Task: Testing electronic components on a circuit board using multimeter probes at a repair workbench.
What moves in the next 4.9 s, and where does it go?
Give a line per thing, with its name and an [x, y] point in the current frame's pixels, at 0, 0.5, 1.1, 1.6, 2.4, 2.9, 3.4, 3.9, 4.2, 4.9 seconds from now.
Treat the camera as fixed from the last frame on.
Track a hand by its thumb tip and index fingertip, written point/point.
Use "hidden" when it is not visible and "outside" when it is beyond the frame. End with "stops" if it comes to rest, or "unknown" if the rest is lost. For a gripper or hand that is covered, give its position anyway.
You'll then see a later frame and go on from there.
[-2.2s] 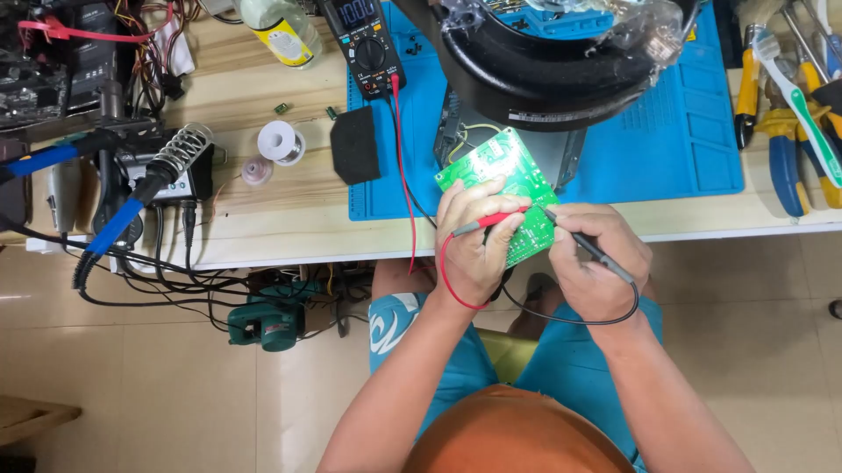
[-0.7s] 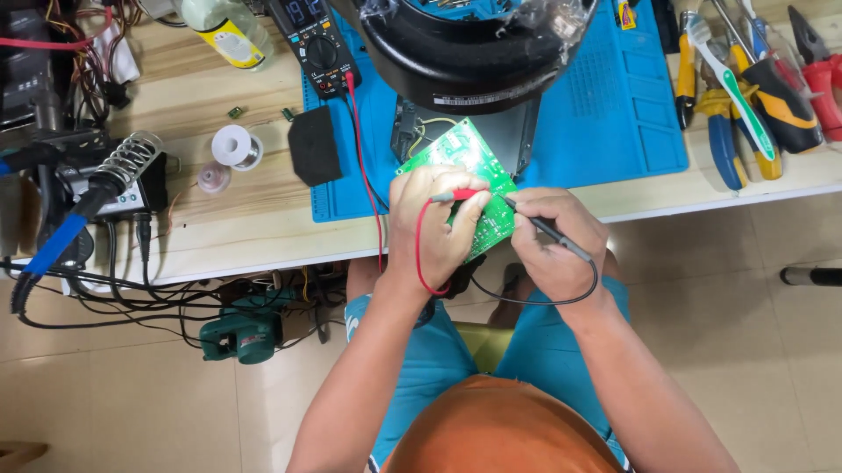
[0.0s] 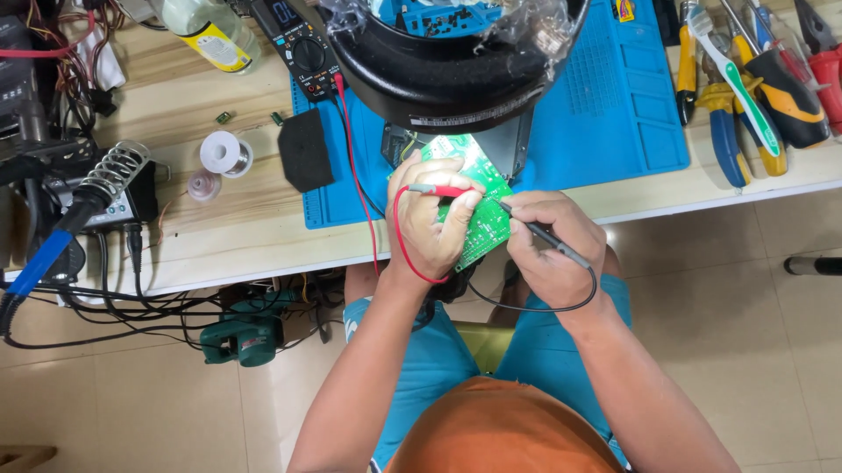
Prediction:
black multimeter probe: [543, 235] [542, 234] [545, 237] [542, 237] [544, 237] [547, 231] [543, 267] [601, 212] [578, 206] [576, 212]
right hand: [516, 210]/[514, 217] [515, 209]/[514, 215] [508, 208]/[511, 214] [510, 206]/[511, 216] [513, 209]/[514, 216] [518, 207]/[515, 209] [509, 263]/[514, 241] [580, 208]/[584, 188] [562, 185]/[558, 176] [562, 193]/[554, 172]

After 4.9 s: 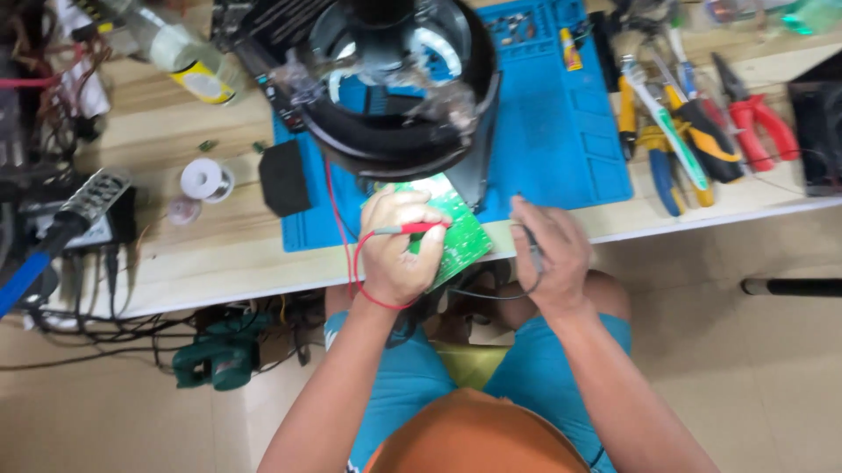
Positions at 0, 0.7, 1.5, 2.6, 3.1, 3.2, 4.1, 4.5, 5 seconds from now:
black multimeter probe: [530, 240] [502, 268] [496, 262] [505, 268] [498, 266] stops
right hand: [518, 223]/[509, 204] [473, 250]/[468, 242] [471, 240]/[463, 238] [473, 245]/[469, 241] [470, 245]/[465, 241] stops

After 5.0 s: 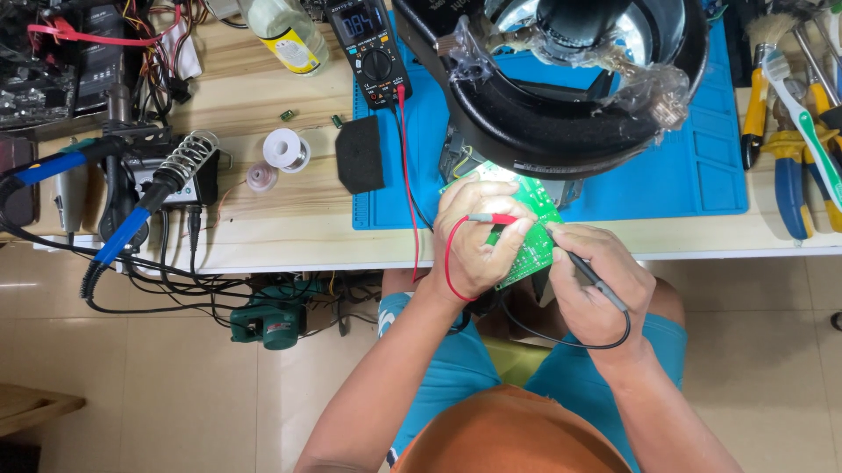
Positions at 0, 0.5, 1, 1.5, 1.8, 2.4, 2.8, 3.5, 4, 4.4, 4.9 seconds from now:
green circuit board with cable bundle: [508, 214] [507, 215] [515, 214] [517, 213] [515, 212] [511, 211] [512, 212] [526, 223] [498, 232] [472, 224] [467, 229]
red multimeter probe: [499, 218] [498, 218] [498, 217] [499, 217] [500, 216] [499, 217] [498, 216] [472, 212] [437, 287] [442, 275] [427, 261]
black multimeter probe: [588, 272] [589, 273] [589, 270] [591, 272] [589, 272] [585, 274] [584, 275] [633, 320] [554, 295] [508, 342] [583, 277]
left hand: [527, 218]/[523, 214] [528, 218]/[523, 216] [528, 217]/[526, 217] [528, 215]/[527, 218] [529, 215]/[525, 217] [528, 217]/[523, 215] [527, 216]/[523, 215] [507, 211]/[507, 216] [449, 285]/[462, 292] [471, 289]/[454, 288] [464, 274]/[445, 213]
right hand: [558, 243]/[552, 237] [559, 242]/[552, 236] [559, 242]/[554, 236] [557, 245]/[554, 237] [557, 245]/[554, 242] [553, 246]/[550, 242] [551, 245]/[549, 242] [627, 292]/[587, 286] [547, 278]/[545, 254] [482, 318]/[478, 267] [546, 261]/[564, 284]

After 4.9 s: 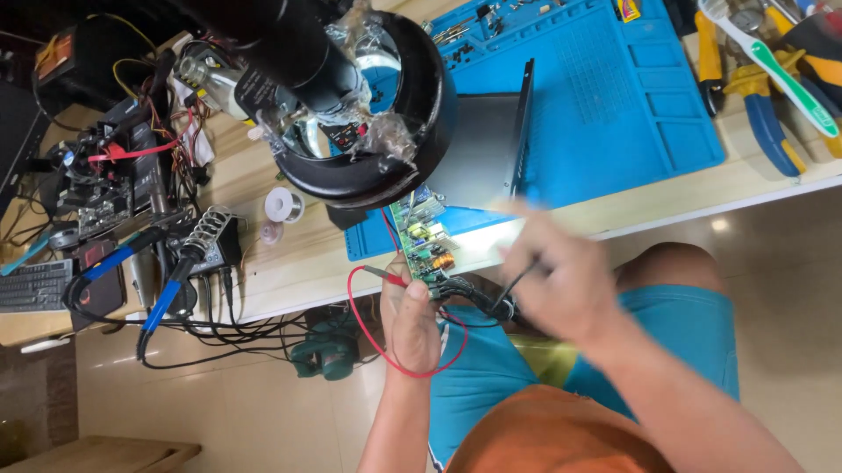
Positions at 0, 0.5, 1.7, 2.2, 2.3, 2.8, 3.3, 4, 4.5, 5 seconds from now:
red multimeter probe: [391, 277] [389, 276] [375, 263] [372, 264] [370, 263] [367, 263] stops
black multimeter probe: [539, 263] [553, 114] [593, 109] [593, 119] [598, 127] [611, 138] stops
gray metal power supply casing: [476, 147] [479, 150] [495, 141] [497, 140] [499, 140] [505, 133] stops
left hand: [418, 283]/[407, 229] [420, 279]/[417, 242] [391, 272]/[417, 240] [383, 271]/[413, 240] [382, 272]/[411, 239] [374, 269]/[408, 240] [372, 269]/[406, 239] [371, 274]/[407, 245] stops
right hand: [502, 255]/[521, 274] [514, 112]/[518, 72] [550, 118]/[546, 74] [534, 132]/[542, 90] [533, 139]/[547, 99] [544, 146]/[560, 101] stops

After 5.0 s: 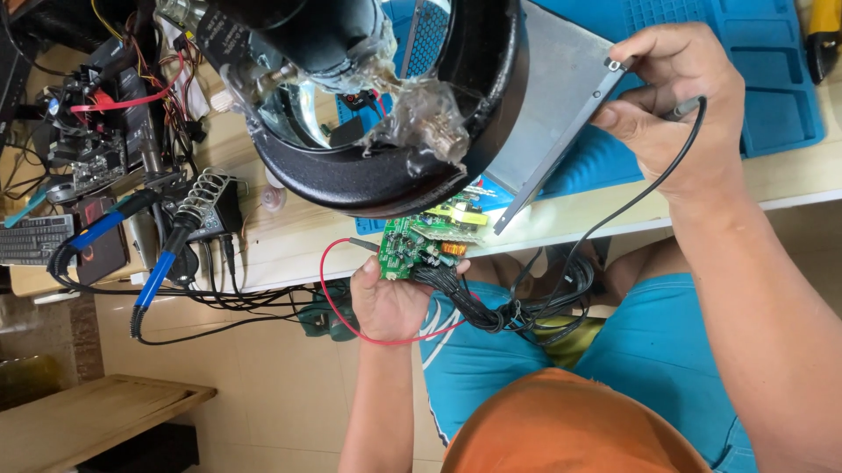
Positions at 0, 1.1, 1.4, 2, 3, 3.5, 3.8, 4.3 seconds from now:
green circuit board with cable bundle: [429, 235] [430, 233] [430, 232] [431, 231] [435, 222] [434, 215] stops
gray metal power supply casing: [550, 101] [549, 103] [548, 102] [548, 101] [538, 108] [519, 125] stops
right hand: [595, 110]/[622, 53] [593, 107]/[621, 49] [590, 105]/[618, 49] [592, 103]/[618, 47] [627, 65]/[607, 28] [631, 66]/[629, 12] [627, 70]/[625, 17] [654, 64]/[646, 28]

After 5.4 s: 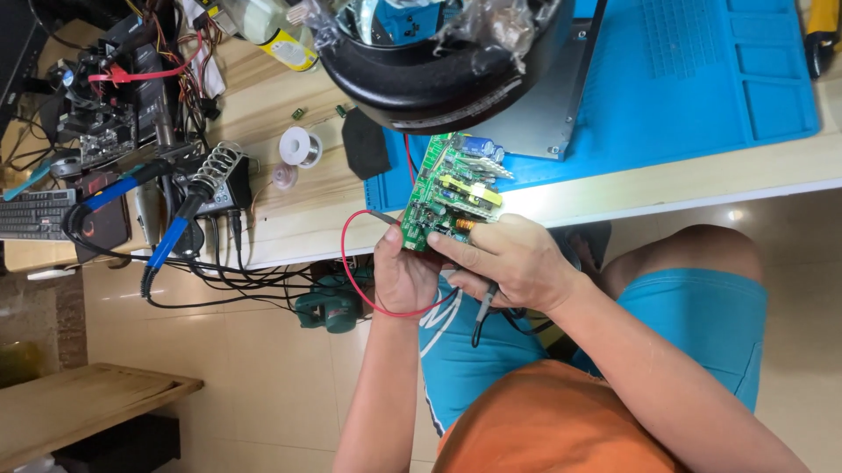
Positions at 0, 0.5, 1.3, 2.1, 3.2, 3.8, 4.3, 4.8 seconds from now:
black multimeter probe: [487, 300] [484, 299] [482, 294] [523, 299] [675, 174] stops
right hand: [455, 276]/[425, 238] [448, 277]/[423, 230] [441, 274]/[425, 222] [477, 285]/[457, 243] [609, 149]/[622, 169] [613, 145]/[623, 161] [612, 136]/[625, 160] [612, 137]/[620, 159]

